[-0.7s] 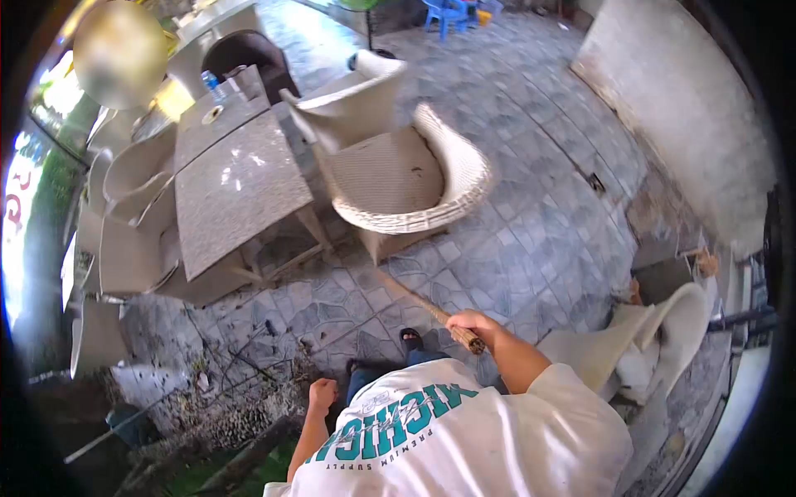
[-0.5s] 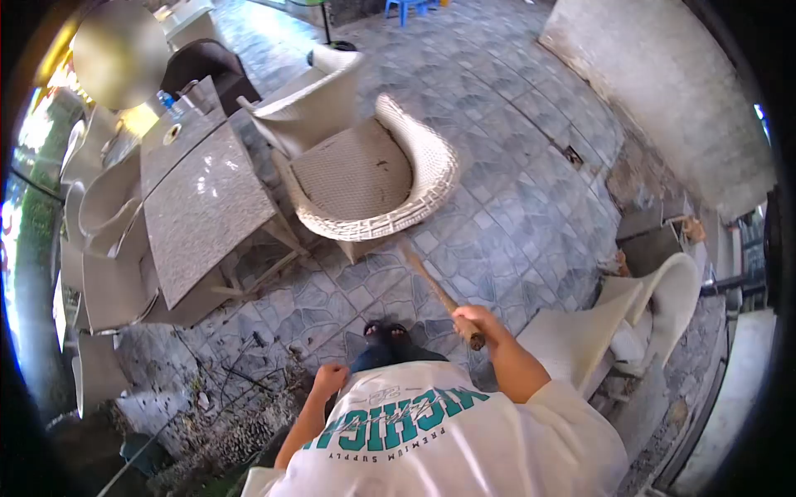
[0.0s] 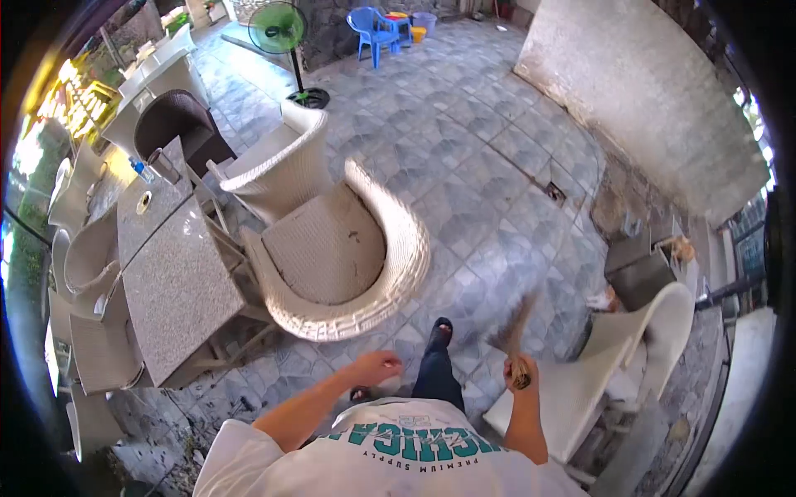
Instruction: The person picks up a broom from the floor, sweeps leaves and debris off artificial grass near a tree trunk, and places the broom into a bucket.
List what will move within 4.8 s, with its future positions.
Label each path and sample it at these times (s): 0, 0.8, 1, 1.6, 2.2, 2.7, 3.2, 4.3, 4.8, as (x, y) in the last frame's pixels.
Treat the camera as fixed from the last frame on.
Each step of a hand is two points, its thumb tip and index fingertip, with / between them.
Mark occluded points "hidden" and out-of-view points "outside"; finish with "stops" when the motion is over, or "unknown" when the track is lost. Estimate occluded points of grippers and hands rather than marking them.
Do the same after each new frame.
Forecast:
straw hand broom: (516, 340) (530, 191) (523, 152) (464, 87) (440, 34) (454, 27) (452, 12) outside (416, 0)
left hand: (398, 369)/(396, 365) (473, 138)/(476, 142) (472, 1)/(475, 12) outside outside (394, 49)/(392, 55) (412, 22)/(409, 27) (422, 13)/(421, 16) (431, 11)/(431, 14)
right hand: (521, 353)/(516, 356) (549, 186)/(544, 188) (535, 147)/(531, 149) (478, 83)/(475, 85) (457, 35)/(451, 35) (468, 27)/(466, 27) (465, 12)/(463, 12) outside outside

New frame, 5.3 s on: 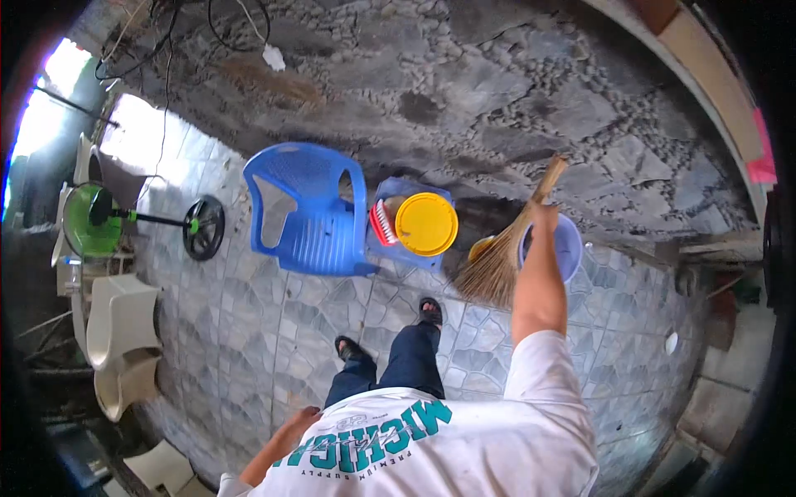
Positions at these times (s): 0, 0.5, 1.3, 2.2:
straw hand broom: (510, 241) (496, 255) hidden hidden
left hand: (323, 415)/(322, 412) (352, 432)/(353, 430) (276, 423)/(292, 421) (134, 353)/(141, 354)
right hand: (529, 198)/(549, 206) (445, 321)/(454, 313) (259, 355)/(271, 354) (137, 312)/(141, 302)

